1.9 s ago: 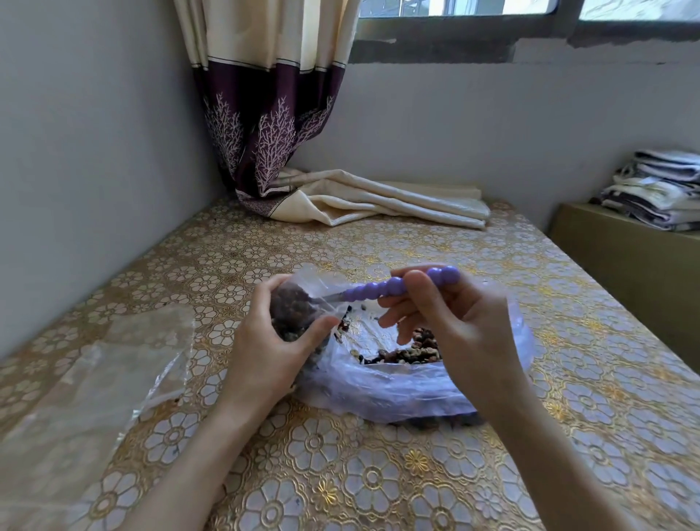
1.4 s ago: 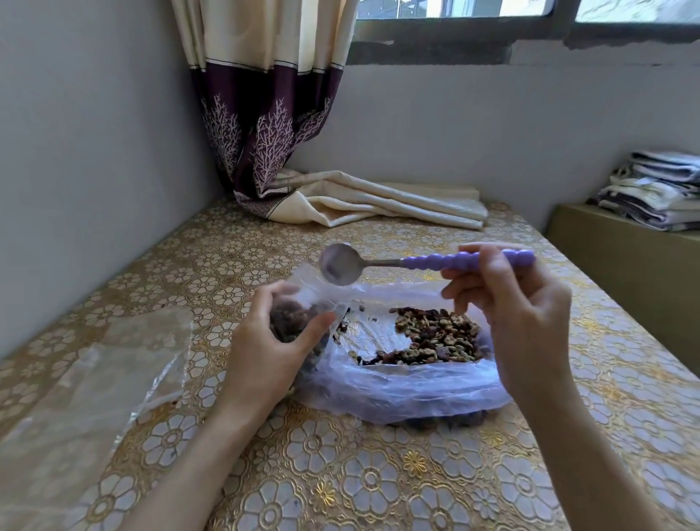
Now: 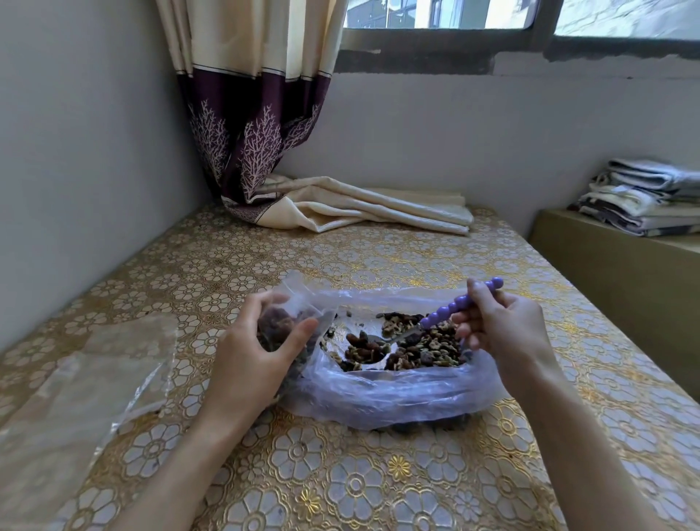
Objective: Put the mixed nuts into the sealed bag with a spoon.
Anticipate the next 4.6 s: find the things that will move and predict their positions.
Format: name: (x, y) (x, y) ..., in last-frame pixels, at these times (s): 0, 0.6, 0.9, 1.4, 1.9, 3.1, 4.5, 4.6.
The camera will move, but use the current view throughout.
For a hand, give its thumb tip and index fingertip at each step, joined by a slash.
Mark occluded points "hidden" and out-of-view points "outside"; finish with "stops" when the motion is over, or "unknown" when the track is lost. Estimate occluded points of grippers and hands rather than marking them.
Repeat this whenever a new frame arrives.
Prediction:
metal spoon with purple handle: (429, 321) (404, 276) (368, 284) (364, 274) (425, 287) (408, 331) (367, 261) (332, 254)
clear zip bag of mixed nuts: (289, 337) (294, 331) (290, 329) (277, 327) (255, 331) (235, 327) (269, 330) (268, 326)
left hand: (318, 325)/(293, 297) (333, 346)/(296, 291) (334, 345)/(296, 287) (320, 330)/(284, 288) (272, 294)/(250, 282) (238, 312)/(217, 262) (288, 352)/(258, 279) (287, 351)/(255, 281)
right hand: (470, 278)/(456, 304) (456, 244)/(433, 267) (414, 250)/(391, 275) (417, 257)/(390, 259) (475, 256)/(453, 275) (440, 283)/(432, 315) (414, 210)/(394, 242) (368, 195)/(352, 236)

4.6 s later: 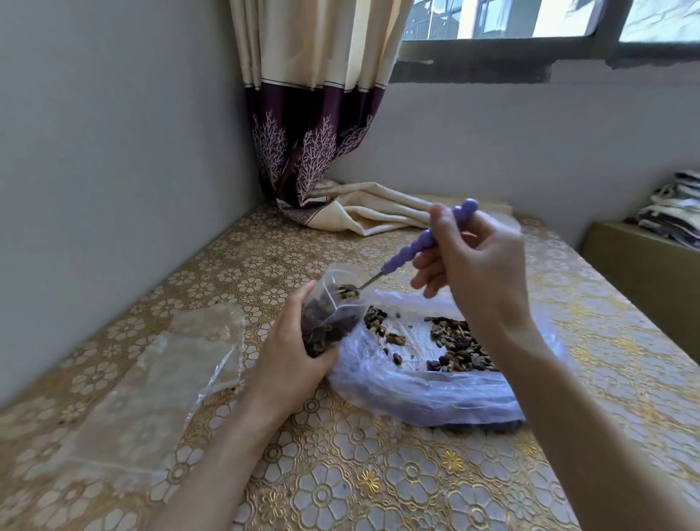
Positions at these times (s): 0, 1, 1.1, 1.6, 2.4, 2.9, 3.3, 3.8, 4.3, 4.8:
metal spoon with purple handle: (400, 258) (472, 306) (473, 315) (436, 317) (428, 312) (454, 262) (400, 244) (400, 225) (446, 295) (412, 302)
clear zip bag of mixed nuts: (329, 321) (302, 307) (303, 308) (302, 307) (312, 310) (317, 312) (316, 312) (306, 310) (297, 308) (300, 308)
left hand: (345, 344)/(320, 279) (330, 319)/(296, 280) (330, 320)/(297, 283) (329, 319)/(295, 279) (340, 327)/(314, 289) (345, 329)/(319, 289) (347, 327)/(319, 290) (336, 321)/(302, 284) (318, 312)/(294, 288) (322, 314)/(299, 289)
right hand: (438, 206)/(421, 242) (507, 267)/(494, 291) (510, 274)/(496, 299) (472, 287)/(445, 310) (464, 293)/(447, 309) (508, 238)/(483, 260) (451, 207)/(423, 239) (451, 199)/(431, 219) (475, 262)/(463, 282) (444, 275)/(422, 302)

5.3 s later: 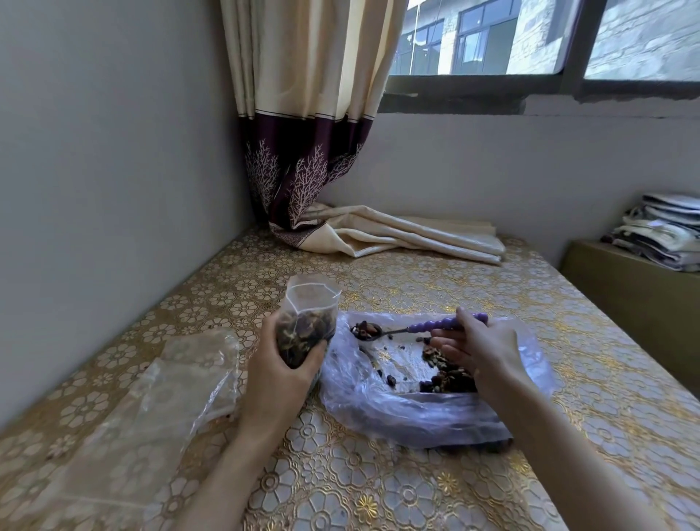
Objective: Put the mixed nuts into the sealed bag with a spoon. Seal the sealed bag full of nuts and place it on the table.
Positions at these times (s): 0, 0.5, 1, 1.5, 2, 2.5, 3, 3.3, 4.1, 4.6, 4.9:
metal spoon with purple handle: (419, 327) (421, 264) (410, 258) (473, 341) (474, 372) (552, 423) stops
clear zip bag of mixed nuts: (304, 333) (310, 336) (304, 332) (296, 336) (293, 331) (425, 378) (437, 458) (470, 430) (456, 495) (459, 468) (461, 468)
left hand: (330, 345)/(308, 320) (344, 348)/(319, 313) (333, 344)/(300, 307) (319, 334)/(297, 314) (309, 315)/(291, 289) (440, 376)/(430, 344) (460, 431)/(443, 382) (451, 416)/(446, 367) (401, 398)/(413, 404) (410, 388)/(415, 382) (409, 384)/(413, 386)
right hand: (456, 308)/(439, 325) (473, 239)/(449, 259) (458, 239)/(437, 253) (504, 308)/(496, 326) (505, 348)/(507, 363) (497, 373)/(460, 345) (485, 402)/(460, 397) (527, 385)/(497, 378) (503, 414)/(495, 420) (517, 404)/(503, 397) (528, 410)/(512, 402)

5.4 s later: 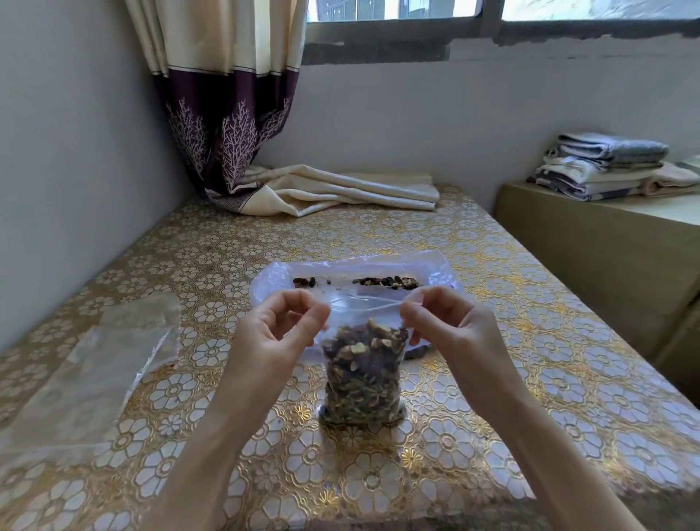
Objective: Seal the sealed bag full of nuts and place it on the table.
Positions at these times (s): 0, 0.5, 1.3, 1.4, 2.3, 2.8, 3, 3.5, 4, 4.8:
clear zip bag of mixed nuts: (363, 363) (364, 366) (364, 365) (364, 365) (364, 370) (364, 371) (365, 370) (365, 371) (353, 332) (413, 225)
left hand: (328, 309)/(325, 312) (328, 310)/(331, 315) (350, 312)/(357, 301) (355, 313)/(356, 311) (367, 319)/(367, 317) (363, 321)/(366, 319) (342, 320)/(343, 323) (341, 337)/(326, 328) (375, 371)/(341, 307) (261, 297)/(259, 271)
right hand: (403, 311)/(401, 317) (398, 308)/(404, 318) (389, 310)/(385, 317) (387, 312)/(385, 317) (368, 324)/(366, 322) (368, 320)/(368, 323) (385, 322)/(386, 320) (412, 320)/(416, 326) (381, 352)/(362, 306) (416, 211)/(420, 223)

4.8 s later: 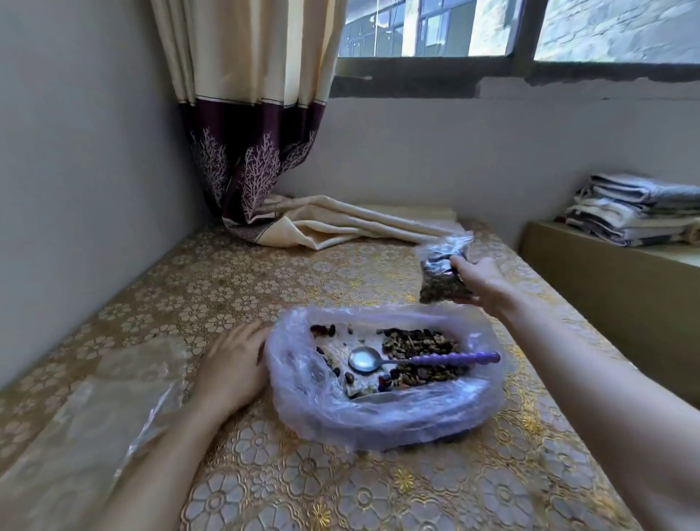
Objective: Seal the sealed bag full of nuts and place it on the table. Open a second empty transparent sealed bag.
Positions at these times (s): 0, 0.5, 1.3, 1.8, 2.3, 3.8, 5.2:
clear zip bag of mixed nuts: (443, 270) (443, 286) stops
empty clear zip bag: (82, 443) (82, 443) (85, 438) (250, 313) (337, 295) (394, 330) (377, 349)
left hand: (275, 346)/(275, 314) (271, 340)/(272, 317) (183, 412)/(170, 392) (212, 269)/(215, 272) (297, 270)/(295, 271) (372, 351)/(381, 343) (405, 423)/(388, 291)
right hand: (448, 256)/(451, 269) (460, 280)/(458, 292) (355, 348)/(346, 339) (351, 358)/(346, 347) (375, 348)/(370, 353) (371, 348)/(365, 362) (387, 363)/(384, 370)

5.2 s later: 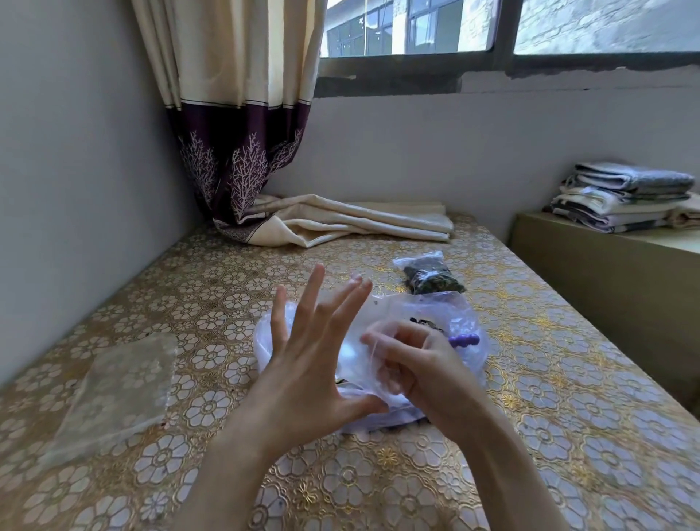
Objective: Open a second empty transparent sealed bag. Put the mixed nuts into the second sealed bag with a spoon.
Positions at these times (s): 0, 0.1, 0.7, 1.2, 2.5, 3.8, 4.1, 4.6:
metal spoon with purple handle: (454, 342) (454, 342) (454, 342) (454, 342) (424, 323) (441, 354) (440, 347) (412, 316)
empty clear zip bag: (359, 334) (362, 335) (362, 330) (353, 329) (334, 345) (322, 336) (314, 335) (306, 333)
left hand: (387, 403)/(365, 276) (377, 380)/(363, 275) (323, 331)/(341, 303) (323, 345)/(338, 297) (361, 397)/(341, 303) (350, 350)/(318, 287) (349, 345)/(312, 294) (341, 344)/(299, 290)
right hand: (365, 344)/(363, 352) (368, 335)/(368, 344) (373, 327)/(384, 327) (366, 329)/(376, 310) (457, 289)/(453, 295) (457, 344)/(458, 348) (461, 343)/(463, 339) (445, 312)/(441, 304)

